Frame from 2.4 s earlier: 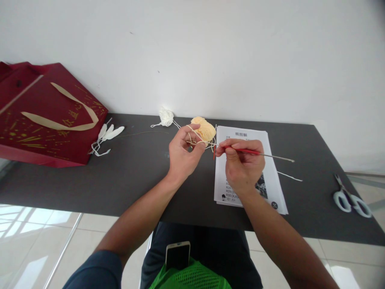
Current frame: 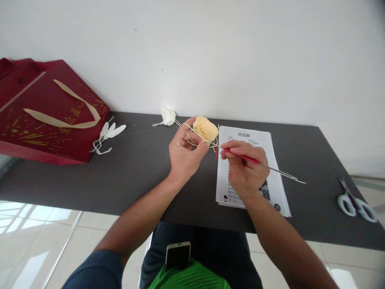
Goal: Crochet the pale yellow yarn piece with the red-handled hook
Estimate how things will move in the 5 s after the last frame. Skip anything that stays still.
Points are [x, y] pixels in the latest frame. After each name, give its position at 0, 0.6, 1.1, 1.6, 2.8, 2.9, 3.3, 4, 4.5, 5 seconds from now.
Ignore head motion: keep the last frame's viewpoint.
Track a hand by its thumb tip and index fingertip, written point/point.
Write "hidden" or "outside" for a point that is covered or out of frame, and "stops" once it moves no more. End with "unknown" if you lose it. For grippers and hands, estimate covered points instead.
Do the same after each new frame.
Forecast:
red-handled crochet hook: [251, 160] [255, 148] [238, 141] [235, 142] [228, 162] [228, 159] [238, 142] [251, 144] [249, 143] [243, 143]
pale yellow crochet piece: [208, 145] [208, 148] [212, 145] [212, 143] [209, 142] [209, 141] [212, 144] [209, 145] [204, 151] [200, 153]
left hand: [208, 141]/[197, 118] [209, 147]/[208, 122] [213, 144]/[209, 134] [213, 141]/[206, 121] [209, 137]/[202, 121] [209, 137]/[203, 123] [213, 141]/[206, 123] [210, 145]/[208, 125] [207, 150]/[212, 137] [203, 151]/[210, 142]
right hand: [226, 152]/[232, 152] [234, 147]/[242, 145] [230, 139]/[233, 140] [226, 138]/[227, 139] [213, 154]/[214, 146] [214, 152]/[215, 143] [228, 140]/[229, 138] [231, 143]/[237, 142] stops

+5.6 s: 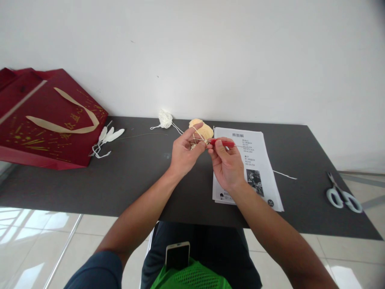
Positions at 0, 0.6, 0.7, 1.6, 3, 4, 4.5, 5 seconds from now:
red-handled crochet hook: [224, 143] [214, 139] [214, 138] [192, 130] [226, 146] [238, 146] [239, 152] [234, 159]
pale yellow crochet piece: [205, 144] [197, 146] [198, 147] [176, 137] [205, 145] [203, 144] stops
left hand: [208, 143]/[203, 124] [200, 140]/[196, 131] [200, 141]/[197, 130] [177, 132]/[175, 123] [208, 145]/[201, 129] [205, 143]/[197, 128] [204, 143]/[196, 128] [202, 141]/[193, 131]
right hand: [217, 140]/[218, 141] [208, 151]/[209, 135] [203, 153]/[199, 140] [244, 132]/[238, 137] [213, 145]/[218, 143] [224, 142]/[227, 144] [219, 149]/[226, 147] [215, 153]/[218, 150]

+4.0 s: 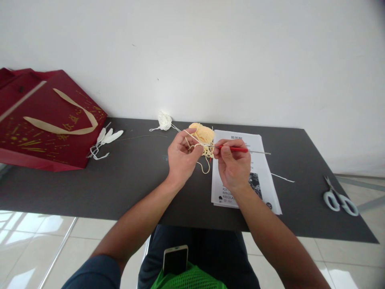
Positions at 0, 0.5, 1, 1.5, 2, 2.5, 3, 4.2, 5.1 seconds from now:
red-handled crochet hook: [237, 149] [238, 156] [233, 162] [222, 171] [222, 167] [235, 146] [235, 154] [227, 145] [228, 146]
left hand: [204, 145]/[196, 131] [203, 145]/[195, 131] [201, 144]/[193, 133] [201, 142]/[191, 131] [201, 141]/[197, 128] [207, 145]/[199, 128] [201, 148]/[198, 129] [205, 145]/[201, 139] [206, 144]/[191, 121]
right hand: [223, 145]/[226, 147] [219, 152]/[225, 150] [214, 156]/[217, 154] [205, 161]/[205, 154] [206, 159]/[207, 154] [219, 146]/[225, 145] [216, 152]/[222, 150] [218, 141]/[218, 143] [218, 142]/[217, 142]

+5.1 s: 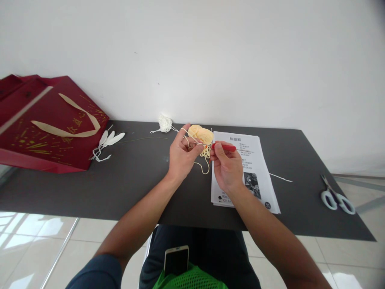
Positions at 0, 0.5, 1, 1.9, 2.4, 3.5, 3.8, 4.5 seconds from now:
red-handled crochet hook: [226, 147] [226, 149] [219, 167] [233, 148] [235, 148] [223, 146] [222, 148] [227, 149]
left hand: [205, 145]/[190, 123] [203, 144]/[189, 121] [204, 142]/[187, 123] [203, 146]/[190, 123] [201, 151]/[196, 130] [206, 148]/[203, 140] [205, 146]/[190, 124] [204, 148]/[195, 130]
right hand: [216, 143]/[215, 144] [215, 145]/[215, 144] [207, 158]/[208, 151] [218, 147]/[223, 146] [220, 147]/[226, 147] [217, 144]/[217, 144] [215, 145]/[215, 145] [216, 147]/[220, 147]

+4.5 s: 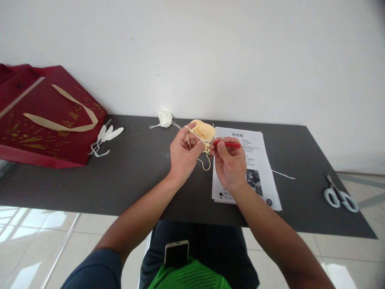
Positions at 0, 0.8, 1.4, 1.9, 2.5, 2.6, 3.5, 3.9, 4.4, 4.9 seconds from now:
red-handled crochet hook: [230, 144] [236, 150] [227, 164] [220, 166] [241, 147] [239, 151] [232, 141] [229, 142] [230, 142] [225, 162]
left hand: [205, 143]/[196, 124] [203, 142]/[194, 124] [199, 140]/[189, 128] [202, 138]/[194, 125] [207, 144]/[198, 125] [205, 144]/[196, 125] [207, 147]/[204, 134] [204, 143]/[201, 139] [207, 142]/[197, 119] [206, 139]/[196, 120]
right hand: [219, 142]/[222, 142] [219, 146]/[226, 145] [210, 155]/[210, 152] [205, 158]/[207, 152] [220, 145]/[228, 144] [218, 147]/[225, 146] [224, 139]/[227, 140] [220, 138]/[220, 140] [220, 139]/[220, 140] [209, 155]/[210, 147]

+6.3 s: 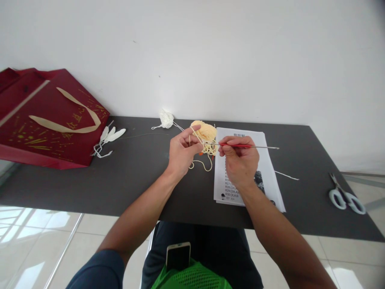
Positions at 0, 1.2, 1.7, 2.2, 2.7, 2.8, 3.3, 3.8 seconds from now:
red-handled crochet hook: [242, 146] [226, 144] [224, 145] [229, 144] [239, 145] [239, 144] [240, 148] [240, 149]
left hand: [206, 145]/[202, 126] [211, 145]/[209, 136] [208, 145]/[205, 128] [210, 145]/[204, 130] [208, 143]/[202, 129] stops
right hand: [222, 144]/[231, 144] [219, 142]/[221, 141] [217, 142]/[220, 141] [219, 142]/[224, 142] [225, 142]/[232, 142] [225, 141]/[232, 141] [224, 144]/[232, 144] [222, 145]/[230, 144]

